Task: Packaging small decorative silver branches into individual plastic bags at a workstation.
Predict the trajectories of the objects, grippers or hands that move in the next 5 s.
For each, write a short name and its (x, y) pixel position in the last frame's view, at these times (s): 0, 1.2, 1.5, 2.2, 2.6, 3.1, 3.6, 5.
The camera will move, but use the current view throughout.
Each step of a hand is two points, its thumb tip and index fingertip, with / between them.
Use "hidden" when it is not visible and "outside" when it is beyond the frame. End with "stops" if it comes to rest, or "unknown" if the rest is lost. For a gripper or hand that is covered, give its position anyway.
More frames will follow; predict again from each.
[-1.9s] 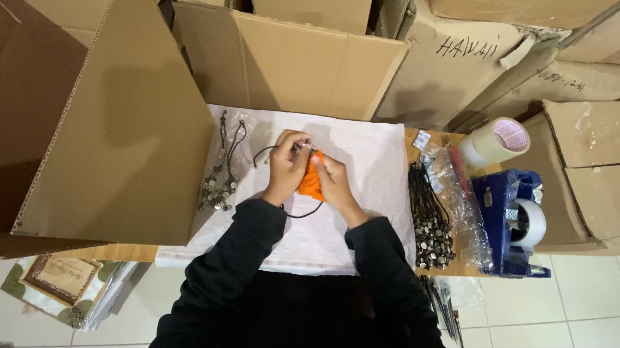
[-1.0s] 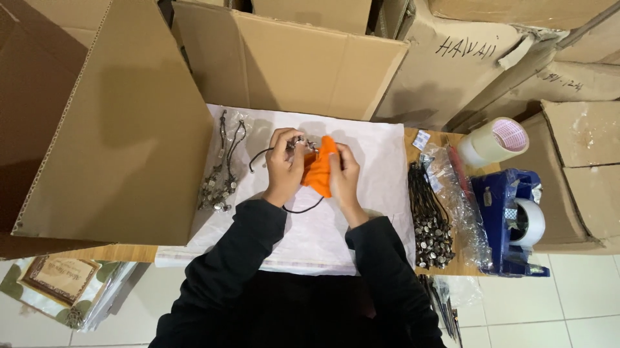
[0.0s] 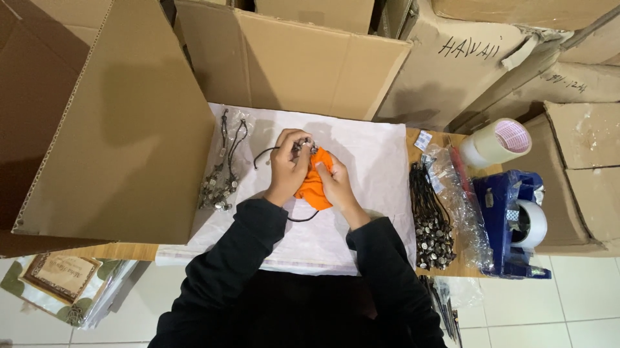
orange cloth: (315, 181) (312, 183) (316, 178) (332, 168) (338, 163) (321, 170) (328, 173) (333, 175)
black cord necklace with silver charms: (303, 147) (299, 146) (299, 146) (315, 153) (318, 152) (313, 152) (314, 151) (309, 149)
left hand: (307, 143)/(310, 138) (302, 141)/(304, 134) (301, 138)/(299, 133) (328, 157)/(328, 148) (325, 152)/(328, 151) (323, 151)/(326, 150) (326, 155)/(331, 154) (316, 143)/(320, 142)
right hand: (317, 160)/(312, 163) (314, 161)/(316, 176) (324, 154)/(317, 163) (336, 149)/(335, 148) (351, 147)/(348, 136) (331, 153)/(319, 146) (337, 161)/(334, 154) (359, 152)/(361, 145)

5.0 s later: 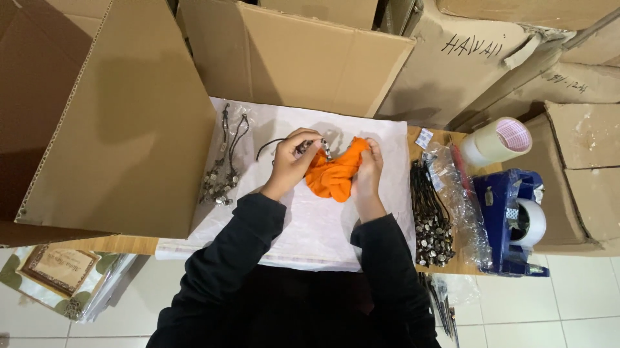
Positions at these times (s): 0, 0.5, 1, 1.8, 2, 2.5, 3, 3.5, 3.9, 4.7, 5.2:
orange cloth: (334, 173) (327, 177) (322, 179) (317, 182) (321, 184) (336, 170) (323, 180) (321, 180) (319, 180) (317, 183) (329, 171)
left hand: (319, 141)/(323, 140) (322, 143)/(326, 139) (322, 142)/(325, 140) (318, 142)/(321, 139) (321, 145)/(326, 143) (313, 138)/(318, 136) (310, 138)/(316, 136) (320, 144)/(317, 135) (323, 145)/(322, 145) (312, 139)/(312, 141) (305, 138)/(309, 141)
right hand: (361, 150)/(363, 144) (336, 147)/(327, 143) (329, 156)/(324, 144) (325, 150)/(316, 153) (335, 150)/(328, 164) (373, 143)/(358, 133) (330, 146)/(333, 149) (325, 152)/(324, 151) (331, 151)/(327, 164) (320, 153)/(315, 165) (357, 142)/(347, 147)

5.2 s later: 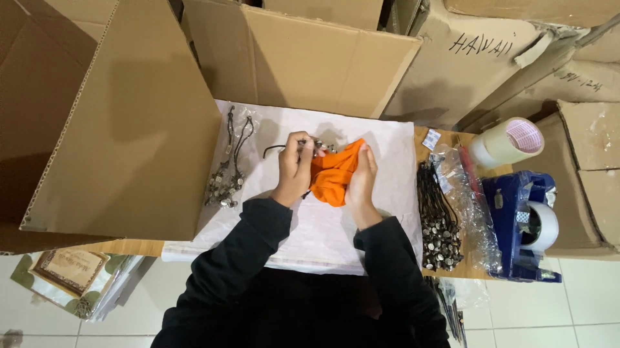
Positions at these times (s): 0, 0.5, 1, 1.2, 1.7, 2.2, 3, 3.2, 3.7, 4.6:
orange cloth: (334, 173) (345, 173) (330, 179) (331, 175) (345, 172) (333, 175) (339, 177) (333, 182) (337, 180) (329, 187)
black cord necklace with silver charms: (313, 147) (311, 157) (313, 148) (317, 153) (319, 151) (317, 153) (324, 151) (318, 151) (325, 153) (319, 156)
left hand: (309, 140)/(314, 144) (294, 144)/(303, 152) (328, 149)/(319, 146) (333, 146)/(334, 133) (325, 142)/(328, 147) (326, 148)/(331, 155) (323, 145)/(328, 150) (321, 143)/(324, 148) (328, 147)/(330, 152) (329, 149)/(327, 152)
right hand: (362, 144)/(353, 149) (376, 151)/(359, 155) (333, 156)/(329, 152) (338, 152)/(335, 155) (370, 149)/(373, 146) (335, 152)/(334, 140) (350, 141)/(339, 144) (337, 153)/(329, 152) (359, 146)/(339, 155) (333, 151)/(325, 158)

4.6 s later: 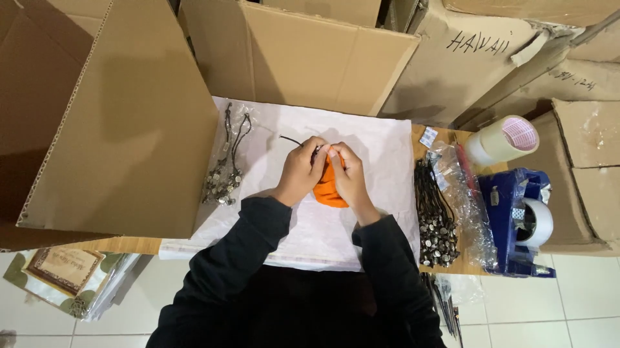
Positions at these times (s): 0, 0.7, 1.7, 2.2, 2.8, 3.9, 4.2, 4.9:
black cord necklace with silver charms: (318, 153) (320, 153) (318, 149) (317, 149) (305, 144) (314, 148) stops
left hand: (328, 146)/(326, 149) (331, 147)/(330, 151) (327, 142)/(326, 145) (327, 143)/(328, 149) (309, 134)/(312, 142) (324, 141)/(325, 148) (315, 138)/(317, 149) (316, 137)/(319, 150)
right hand: (332, 148)/(324, 155) (341, 148)/(331, 156) (349, 146)/(336, 159) (337, 148)/(331, 164) (326, 153)/(322, 168) (344, 150)/(329, 154) (332, 151)/(322, 148) (328, 157)/(323, 169)

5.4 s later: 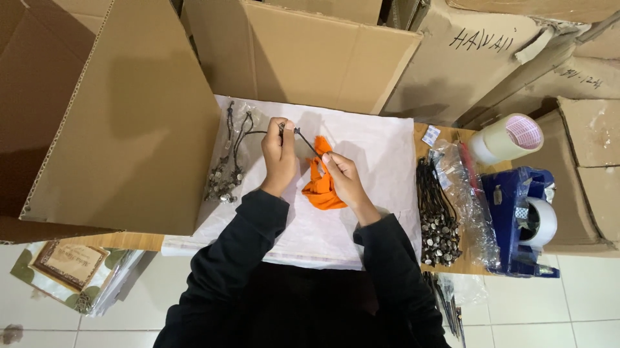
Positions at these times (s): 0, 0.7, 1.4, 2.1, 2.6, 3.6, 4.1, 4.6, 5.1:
orange cloth: (323, 180) (323, 179) (336, 171) (332, 171) (319, 179) (319, 177) (318, 185) (355, 158) (318, 165)
black cord necklace with silver charms: (291, 133) (261, 124) (282, 132) (294, 139) (292, 139) (299, 136) (308, 136) (302, 137) (307, 141)
left hand: (287, 125)/(292, 132) (251, 116)/(259, 119) (269, 119)/(279, 123) (295, 125)/(294, 127) (284, 123)/(285, 125) (307, 133)/(296, 127) (332, 146)/(312, 130) (310, 130)/(307, 138) (317, 140)/(314, 146)
right hand: (325, 156)/(324, 175) (321, 162)/(313, 162) (362, 142)/(353, 141) (346, 148)/(340, 134) (308, 176)/(305, 153) (331, 148)/(320, 142) (324, 162)/(322, 152) (381, 147)/(388, 141) (323, 151)/(323, 131)

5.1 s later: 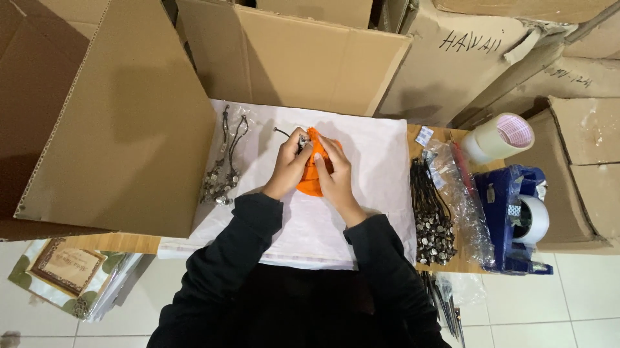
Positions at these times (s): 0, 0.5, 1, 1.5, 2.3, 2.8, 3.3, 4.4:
orange cloth: (313, 167) (313, 173) (328, 169) (346, 161) stops
black cord necklace with silver charms: (301, 143) (282, 138) (270, 142) (307, 152) (315, 165) (331, 221) (307, 224) (309, 229)
left hand: (312, 142)/(309, 148) (285, 128)/(286, 138) (269, 133)/(271, 143) (316, 146)/(311, 154) (301, 145)/(302, 137) (333, 207)/(332, 194) (323, 248)/(328, 230) (321, 256)/(322, 249)
right hand: (317, 153)/(318, 133) (314, 159)/(316, 169) (341, 150)/(336, 156) (320, 164)/(320, 146) (341, 167)/(332, 161) (338, 217)/(334, 213) (347, 238)/(345, 232) (328, 258)/(326, 261)

